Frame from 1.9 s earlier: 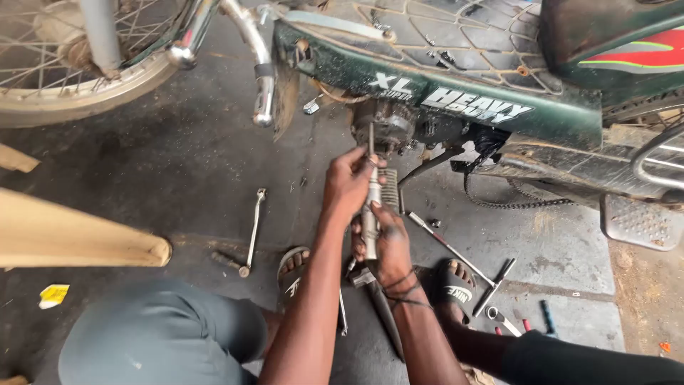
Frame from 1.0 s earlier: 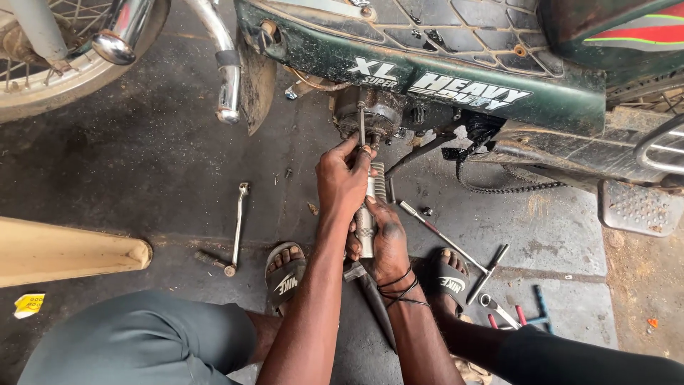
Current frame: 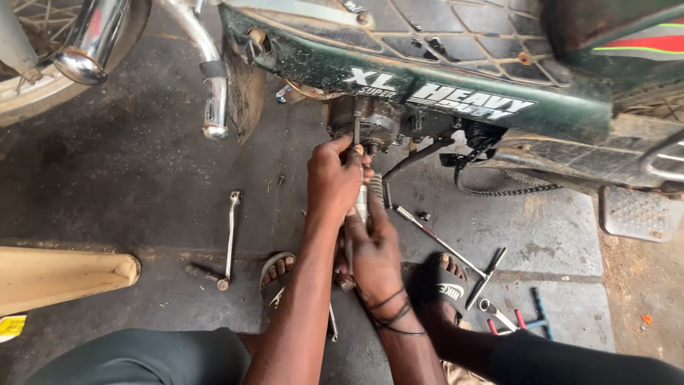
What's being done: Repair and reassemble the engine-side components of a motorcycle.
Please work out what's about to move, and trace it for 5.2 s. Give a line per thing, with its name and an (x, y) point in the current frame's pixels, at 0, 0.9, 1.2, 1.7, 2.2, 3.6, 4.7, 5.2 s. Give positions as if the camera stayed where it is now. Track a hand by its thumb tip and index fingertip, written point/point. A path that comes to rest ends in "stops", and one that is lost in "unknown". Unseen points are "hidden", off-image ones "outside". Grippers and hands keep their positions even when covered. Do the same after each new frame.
silver manual impact driver: (359, 199) (349, 205) (355, 189) (345, 200) (354, 190) (356, 185) (352, 196) (349, 197)
short sledge hammer with dark handle: (349, 282) hidden hidden hidden hidden (402, 330) (385, 350) (376, 316)
left hand: (358, 149)/(356, 135) (353, 142)/(358, 130) (374, 157)/(356, 165) (371, 174)/(364, 179) (380, 158)/(373, 167) (378, 185)/(371, 188) (373, 195)/(368, 196) (375, 195)/(365, 199)
right hand: (352, 212)/(352, 195) (359, 202)/(338, 214) (371, 181)/(345, 197) (356, 195)/(337, 219) (368, 205)/(343, 211) (402, 340)/(395, 305) (377, 357)/(375, 344) (355, 345)/(361, 314)

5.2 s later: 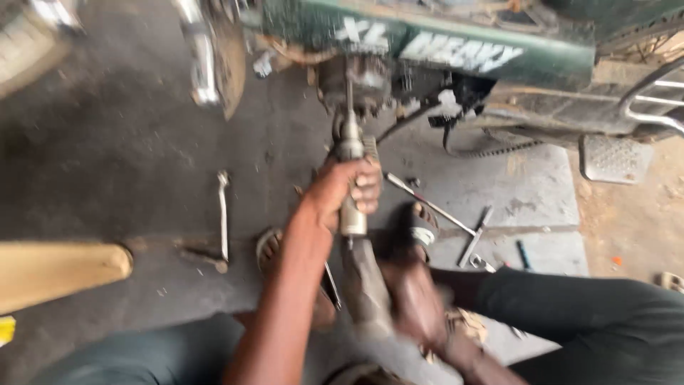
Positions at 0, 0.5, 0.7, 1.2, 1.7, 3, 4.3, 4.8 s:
short sledge hammer with dark handle: (387, 287) (394, 281) (389, 234) (396, 292) (388, 330) (383, 258) (377, 297) (374, 323)
left hand: (378, 166)/(368, 170) (372, 165)/(368, 166) (367, 154)/(366, 156) (381, 161)/(373, 161) (386, 170)/(379, 170) (376, 146)/(376, 153) (370, 140)/(366, 148) (364, 132)/(358, 140)
right hand: (365, 316)/(370, 286) (392, 255)/(377, 245) (394, 223)/(376, 212) (400, 267)/(375, 264) (364, 341)/(378, 334) (397, 236)/(372, 219) (364, 282)/(373, 279) (368, 197)/(339, 205)

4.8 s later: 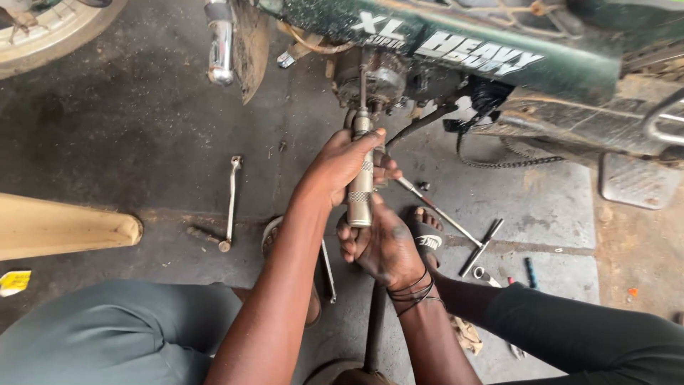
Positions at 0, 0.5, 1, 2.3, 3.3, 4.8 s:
silver manual impact driver: (361, 160) (369, 166) (365, 169) (358, 167) (339, 182) (333, 168)
left hand: (380, 130)/(374, 139) (388, 143)/(369, 152) (377, 137)/(366, 137) (371, 129)/(370, 133) (346, 137)/(342, 135) (334, 163)/(339, 184)
right hand: (379, 194)/(350, 201) (387, 189)/(364, 189) (382, 197)/(365, 181) (342, 207)/(368, 167) (336, 200)/(328, 190) (341, 167)/(331, 179)

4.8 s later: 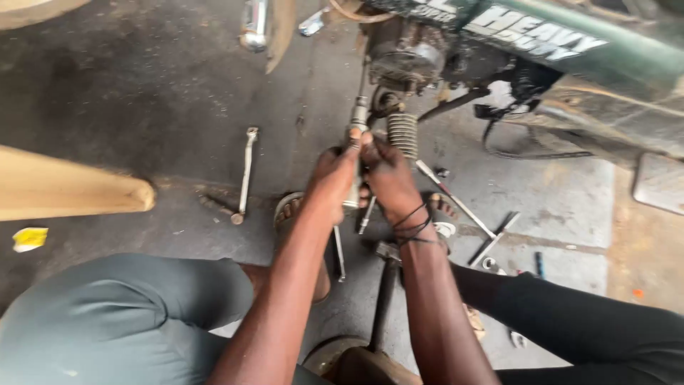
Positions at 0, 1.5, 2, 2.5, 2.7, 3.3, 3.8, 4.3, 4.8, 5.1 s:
silver manual impact driver: (356, 141) (359, 150) (369, 149) (369, 150) (364, 147) (363, 155) (357, 156) (361, 152) (352, 156) (362, 158)
short sledge hammer with dark handle: (386, 283) (379, 255) (369, 254) (370, 290) (370, 262) (387, 235) (392, 251) (383, 282) (360, 306) (360, 306)
left hand: (359, 136)/(360, 159) (381, 153)/(370, 156) (389, 153)/(379, 153) (394, 147)/(381, 154) (388, 147)/(378, 153) (388, 134)/(378, 151) (365, 115)/(373, 132) (374, 130)/(373, 133) (374, 130)/(370, 141) (377, 128)/(379, 132)
right hand: (365, 141)/(352, 153) (352, 263)/(358, 228) (339, 268)/(342, 251) (344, 289)/(349, 268) (353, 278)/(363, 264) (375, 233)/(378, 210) (379, 240)/(385, 238) (371, 254)/(385, 250) (358, 204)/(350, 207) (375, 195)/(351, 196)

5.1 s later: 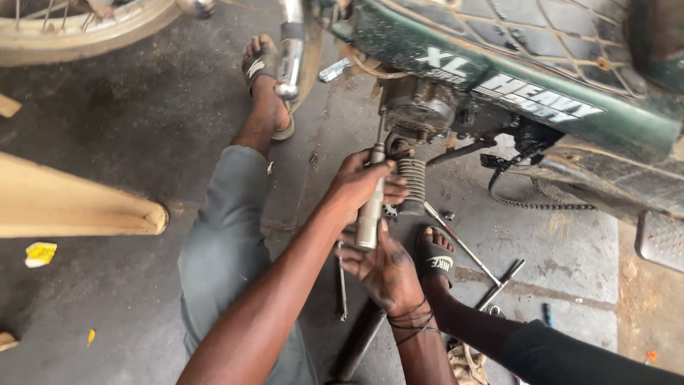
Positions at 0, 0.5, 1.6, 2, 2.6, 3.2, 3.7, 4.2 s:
silver manual impact driver: (375, 187) (390, 189) (392, 186) (382, 185) (386, 181) (380, 183) (376, 185) (377, 189)
short sledge hammer with dark handle: (367, 326) (367, 326) (367, 326) (367, 326) (367, 326) (367, 326) (374, 325) (390, 306)
left hand: (391, 161)/(392, 165) (407, 147)/(404, 153) (407, 162)/(389, 152) (402, 162)/(383, 152) (398, 159)/(387, 151) (386, 190)/(380, 207) (392, 178)/(389, 190) (395, 185)/(386, 189)
right hand: (385, 223)/(361, 222) (404, 228)/(383, 220) (395, 231)/(376, 229) (382, 223)/(372, 212) (372, 219)/(372, 200) (380, 214)/(382, 191) (378, 314)/(390, 322) (380, 298)/(380, 304)

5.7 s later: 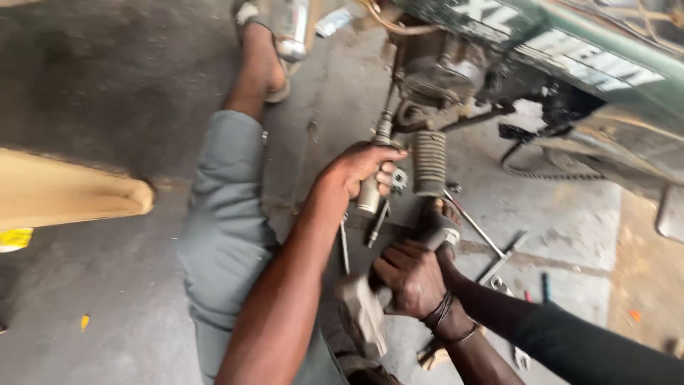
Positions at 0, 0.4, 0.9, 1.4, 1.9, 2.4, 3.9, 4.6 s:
silver manual impact driver: (377, 152) (377, 154) (378, 155) (375, 158) (365, 165) (373, 164) (377, 205) (393, 192)
short sledge hammer with dark handle: (387, 291) (376, 297) (367, 314) (349, 319) stops
left hand: (402, 152)/(390, 156) (405, 149)/(401, 152) (393, 130)/(382, 150) (387, 120)/(390, 147) (378, 136)/(377, 137) (373, 136)/(377, 133) (360, 157)/(358, 156) (233, 284)/(222, 255)
right hand: (373, 284)/(377, 257) (357, 296)/(358, 281) (354, 324)/(346, 310) (382, 202)/(357, 194) (372, 203)/(367, 191) (386, 210)/(381, 187) (413, 240)/(394, 219) (385, 220)/(384, 210)

